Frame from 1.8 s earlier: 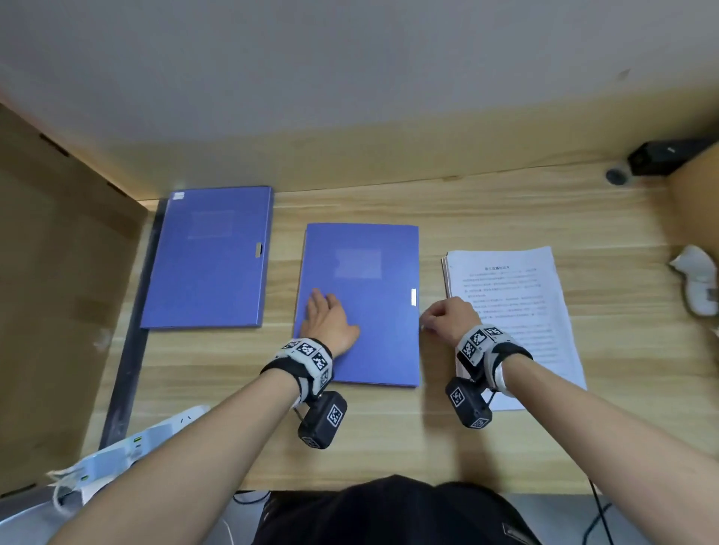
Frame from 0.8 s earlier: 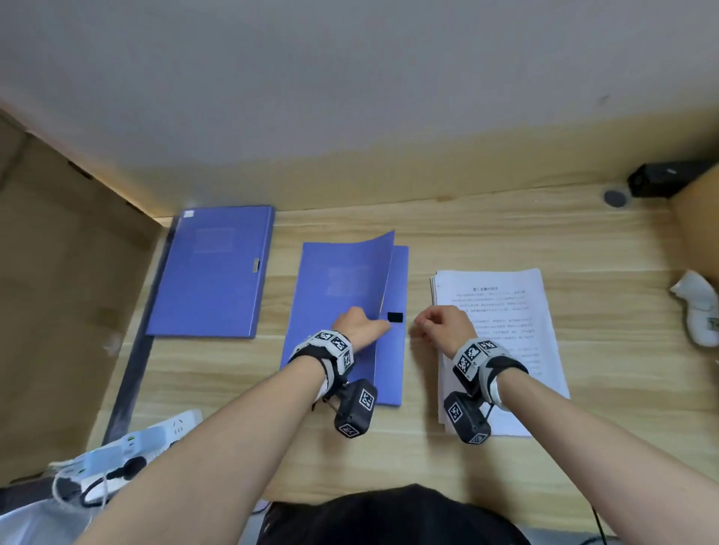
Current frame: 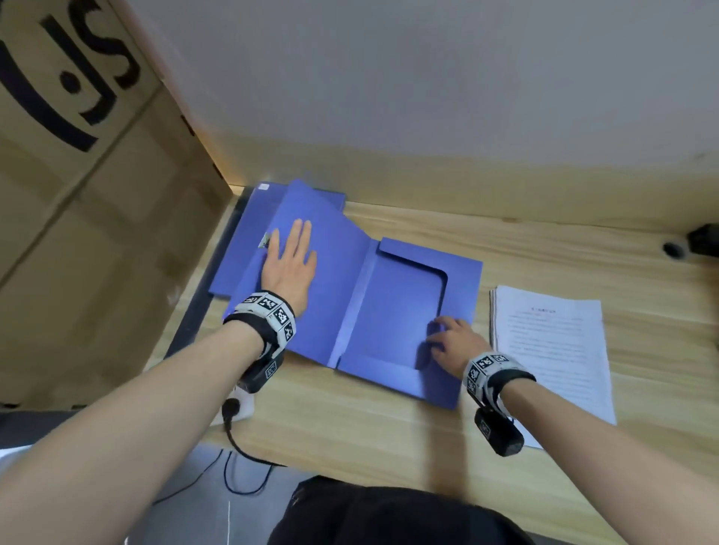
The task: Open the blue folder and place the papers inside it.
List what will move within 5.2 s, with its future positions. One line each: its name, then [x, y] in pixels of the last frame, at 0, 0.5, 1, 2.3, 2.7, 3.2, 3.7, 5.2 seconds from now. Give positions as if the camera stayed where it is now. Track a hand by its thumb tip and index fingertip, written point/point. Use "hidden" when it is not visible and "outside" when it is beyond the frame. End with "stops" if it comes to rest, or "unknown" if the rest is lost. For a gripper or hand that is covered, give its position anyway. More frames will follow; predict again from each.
blue box folder: [362, 309] [376, 318] [383, 321] [396, 322] [380, 321] [375, 324] [375, 324] [363, 320]
stack of printed papers: [553, 360] [553, 360] [553, 360] [558, 323] [542, 274] [479, 243] [402, 303] [389, 318]
left hand: [296, 290]/[313, 249] [332, 344]/[341, 317] [384, 329]/[380, 319] [512, 323]/[502, 324] [475, 272]/[444, 273] [440, 239]/[428, 251] [364, 312]/[370, 301] [360, 328]/[362, 321]
right hand: [435, 349]/[427, 343] [452, 362]/[459, 357] [479, 347]/[479, 341] [613, 322]/[616, 314] [589, 266]/[594, 257] [531, 240]/[536, 228] [434, 293]/[442, 283] [459, 313]/[465, 287]

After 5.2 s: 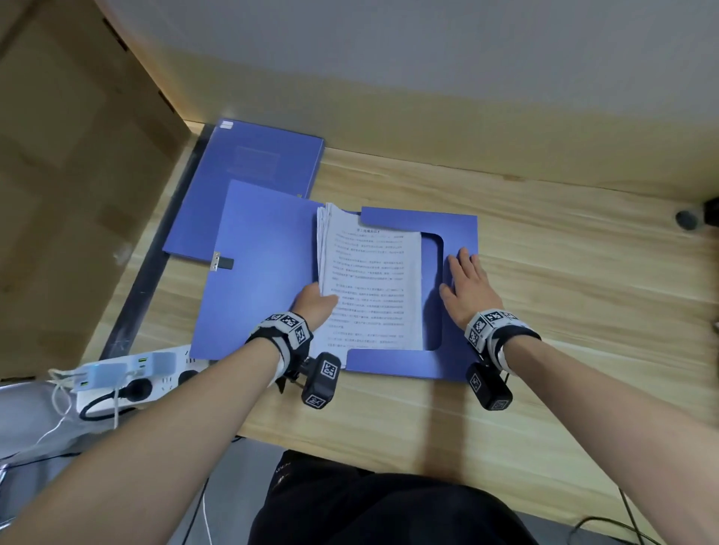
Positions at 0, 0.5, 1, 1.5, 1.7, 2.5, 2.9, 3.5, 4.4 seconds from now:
blue box folder: [337, 290] [344, 289] [351, 285] [361, 294] [362, 294] [358, 297] [357, 295] [357, 299] [356, 314]
stack of printed papers: [368, 287] [392, 289] [400, 289] [410, 298] [410, 301] [412, 301] [416, 300] [413, 307] [409, 308]
left hand: [334, 298]/[338, 289] [356, 284]/[353, 274] [382, 277]/[363, 264] [413, 293]/[385, 274] [395, 300]/[366, 271] [390, 326]/[394, 292] [389, 327]/[392, 301] [391, 336]/[391, 321] [301, 366]/[299, 380]
right hand: [446, 284]/[454, 255] [431, 303]/[435, 269] [438, 291]/[448, 260] [444, 308]/[457, 273] [445, 313]/[460, 276] [410, 328]/[411, 292] [420, 325]/[421, 293] [450, 350]/[487, 322] [439, 365]/[454, 334]

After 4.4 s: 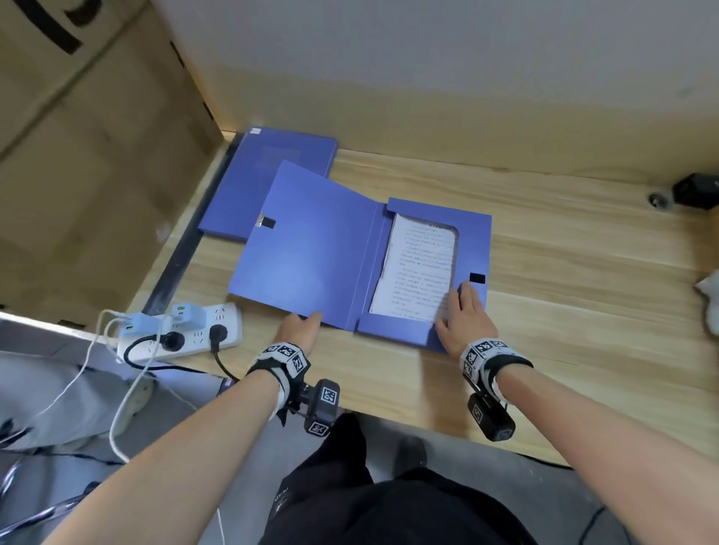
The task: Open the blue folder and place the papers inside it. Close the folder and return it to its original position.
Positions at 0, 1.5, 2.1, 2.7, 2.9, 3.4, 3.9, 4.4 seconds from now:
blue box folder: [368, 264] [436, 271] [436, 275] [422, 249] [399, 218] [296, 169] [269, 181] [269, 182]
left hand: [319, 313]/[317, 329] [392, 289]/[377, 270] [404, 287]/[378, 265] [367, 251]/[363, 235] [344, 214]/[341, 201] [248, 162]/[247, 154] [224, 173]/[225, 167] [222, 175]/[222, 170]
right hand: [443, 316]/[456, 291] [485, 289]/[491, 298] [484, 297]/[497, 293] [476, 258]/[482, 281] [460, 224]/[466, 240] [350, 174]/[358, 190] [306, 191]/[318, 193] [303, 203]/[317, 192]

